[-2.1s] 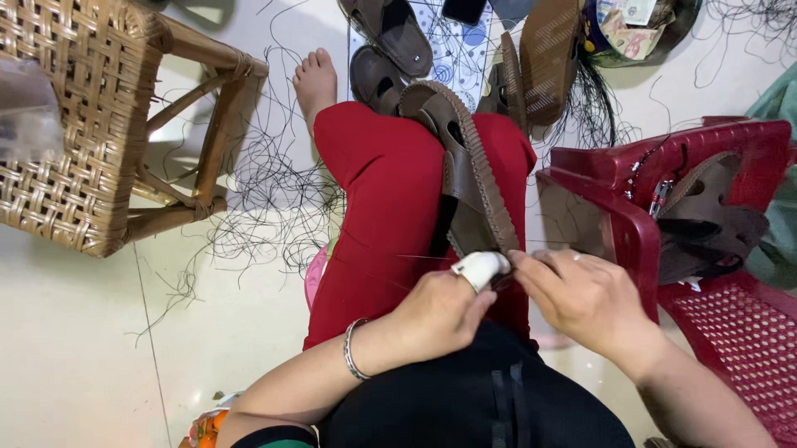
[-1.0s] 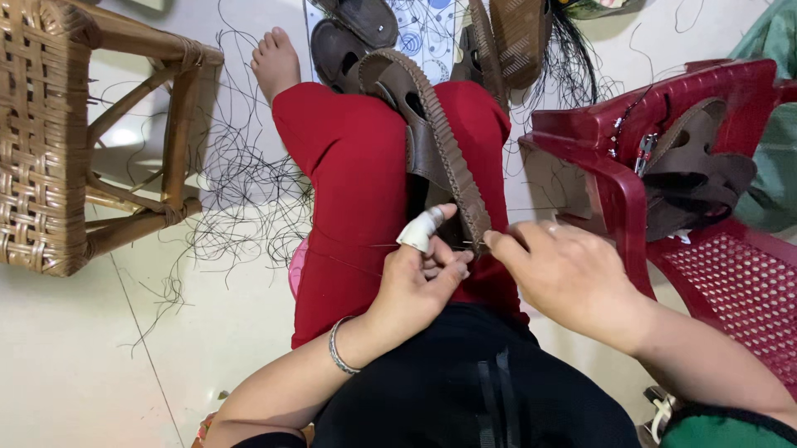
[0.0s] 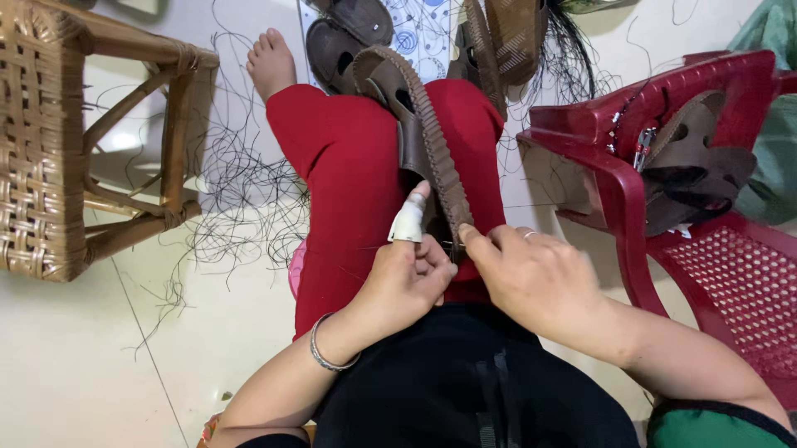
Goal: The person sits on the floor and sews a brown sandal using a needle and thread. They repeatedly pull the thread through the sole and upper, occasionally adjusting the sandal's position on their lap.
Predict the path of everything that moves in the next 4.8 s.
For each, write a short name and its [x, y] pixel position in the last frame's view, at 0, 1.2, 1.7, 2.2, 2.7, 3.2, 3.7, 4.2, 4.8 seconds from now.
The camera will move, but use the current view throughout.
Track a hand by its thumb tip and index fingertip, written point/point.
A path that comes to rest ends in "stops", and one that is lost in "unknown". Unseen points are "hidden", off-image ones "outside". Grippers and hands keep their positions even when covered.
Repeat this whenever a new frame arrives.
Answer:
sewing awl with metal handle: hidden hidden hidden hidden hidden [523, 224] [472, 232] [476, 234] [567, 237]
thin sewing thread: [367, 248] [454, 268] [489, 253] [399, 219] [388, 241] [335, 235] [335, 235] [373, 236] [507, 232]
left hand: [452, 268]/[417, 186] [448, 263]/[442, 222] [380, 230]/[409, 229] [281, 169]/[317, 175] [190, 217]/[195, 230] [468, 260]/[434, 192] [466, 251]/[437, 187] [460, 287]/[463, 282] [449, 232]/[450, 192]
right hand: [491, 253]/[470, 228] [481, 249]/[474, 243] [531, 204]/[528, 173] [514, 193]/[506, 225] [540, 237]/[513, 197] [524, 257]/[483, 229] [492, 240]/[490, 226] [491, 239]/[484, 216] [584, 245]/[550, 213]

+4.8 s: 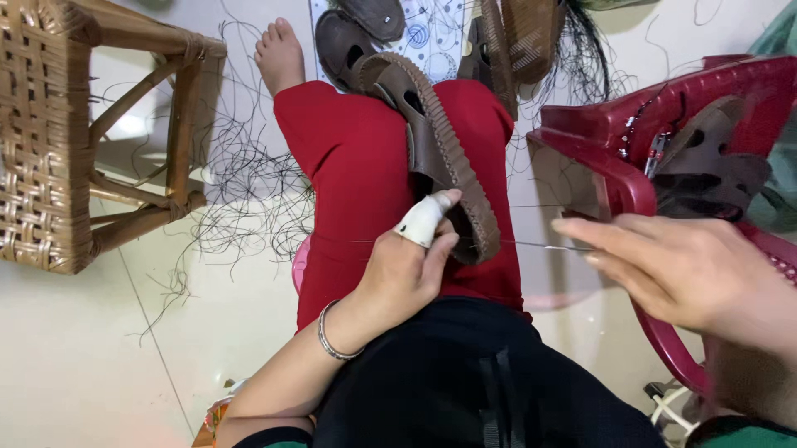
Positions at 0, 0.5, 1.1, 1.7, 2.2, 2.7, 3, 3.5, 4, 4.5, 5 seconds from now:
sewing awl with metal handle: [578, 250] hidden hidden hidden [583, 191] [519, 237] [521, 234] [531, 231] [486, 234] [480, 236] [487, 259]
thin sewing thread: [517, 243] [498, 268] [463, 246] [390, 229] [383, 246] [425, 255] [425, 255] [386, 253] [346, 250] [388, 254] [368, 261]
left hand: [458, 239]/[460, 199] [441, 231]/[434, 203] [410, 282]/[380, 291] [268, 170]/[307, 188] [254, 235]/[294, 241] [401, 238]/[362, 191] [480, 268]/[448, 199] [485, 258]/[448, 214] [448, 263]/[446, 256] [361, 227]/[379, 202] [455, 305]/[420, 319]
right hand: [595, 259]/[563, 225] [519, 276]/[526, 304] [732, 113]/[736, 91] [526, 203]/[522, 236] [546, 212]/[554, 153] [530, 252]/[492, 227] [530, 251]/[491, 226] [546, 244]/[492, 226] [492, 245]/[490, 225] [491, 245]/[488, 223] [491, 269]/[491, 260]

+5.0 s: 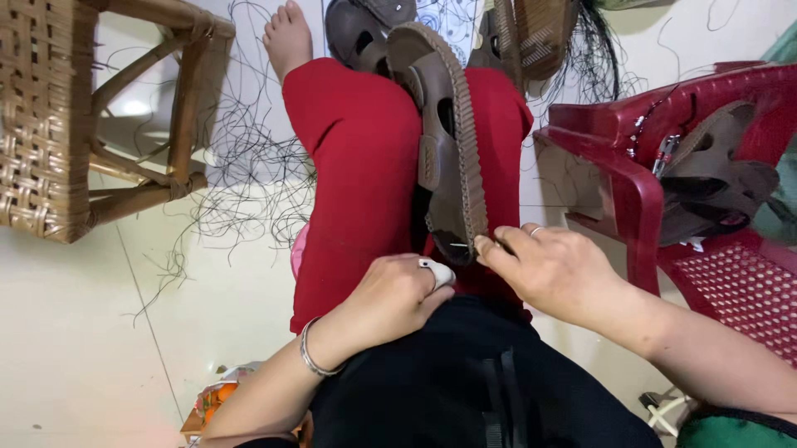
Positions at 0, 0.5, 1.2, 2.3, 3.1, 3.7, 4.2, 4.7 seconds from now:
sewing awl with metal handle: [488, 245] [467, 243] [560, 240] [494, 282] [556, 235] [564, 234] [519, 229] [523, 225]
thin sewing thread: [368, 240] [352, 246] [365, 252] [458, 265] [412, 218] [413, 228] [414, 235] [414, 235]
left hand: [453, 291]/[418, 304] [445, 248]/[445, 227] [479, 260]/[459, 188] [453, 252]/[444, 213] [264, 149]/[313, 159] [401, 257]/[403, 237] [393, 211]/[362, 177] [484, 256]/[455, 186]
right hand: [491, 255]/[491, 247] [483, 251]/[483, 240] [532, 245]/[517, 240] [469, 261]/[464, 253] [521, 235]/[509, 256] [522, 244]/[510, 215] [526, 246]/[486, 222] [521, 296]/[488, 222]

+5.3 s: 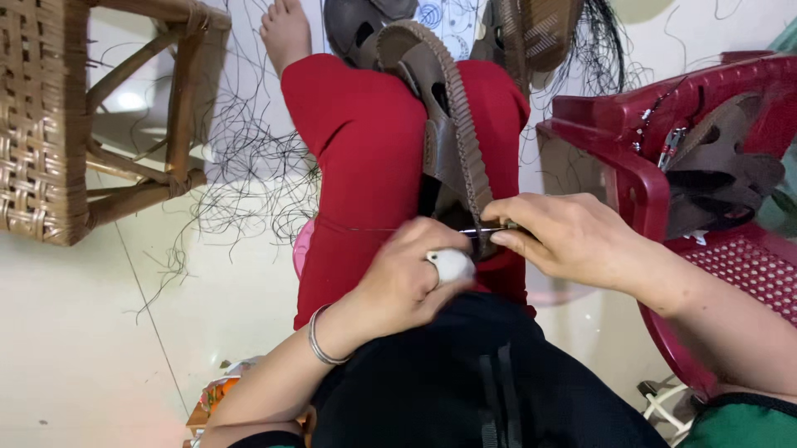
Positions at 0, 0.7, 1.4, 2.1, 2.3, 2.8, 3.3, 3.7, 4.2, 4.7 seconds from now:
brown sandal: [448, 134] [450, 140] [446, 135] [448, 140] [446, 139] [448, 147] [455, 152] [451, 160] [482, 145] [469, 148]
sewing awl with metal handle: [501, 227] [548, 223] [572, 234] [549, 255] [541, 263] [529, 230] [516, 197] [505, 169] [540, 219] [530, 222]
thin sewing thread: [371, 230] [369, 226] [514, 236] [507, 233] [506, 229] [512, 242] [512, 244] [380, 216] [377, 221] [384, 250]
left hand: [462, 276]/[455, 275] [468, 232]/[473, 192] [491, 260]/[469, 181] [495, 257]/[476, 195] [493, 234]/[475, 201] [476, 231]/[464, 225] [363, 224]/[374, 202] [342, 246]/[350, 223] [458, 279]/[444, 226] [268, 223]/[299, 199]
right hand: [495, 239]/[486, 215] [545, 280]/[502, 218] [598, 248]/[546, 221] [542, 199]/[514, 221] [544, 194]/[522, 221] [549, 219]/[528, 252] unknown

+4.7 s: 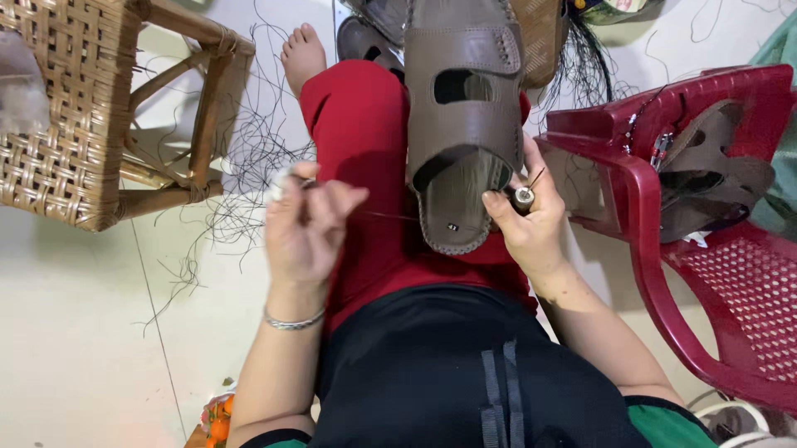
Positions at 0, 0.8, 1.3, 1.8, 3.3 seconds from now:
brown sandal: [463, 118] [470, 116] [478, 119] [465, 119] [430, 124]
sewing awl with metal handle: [523, 195] [520, 189] [538, 183] [517, 182] [464, 230]
thin sewing thread: [389, 217] [409, 238] [397, 233] [385, 229] hidden
left hand: [285, 185]/[313, 164] [383, 235]/[376, 212] [425, 238]/[418, 242] [337, 244]/[335, 247] [436, 248]/[409, 251]
right hand: [489, 196]/[528, 142] [489, 180]/[525, 130] [511, 174]/[538, 131] [484, 172]/[512, 126] [473, 238]/[452, 219]

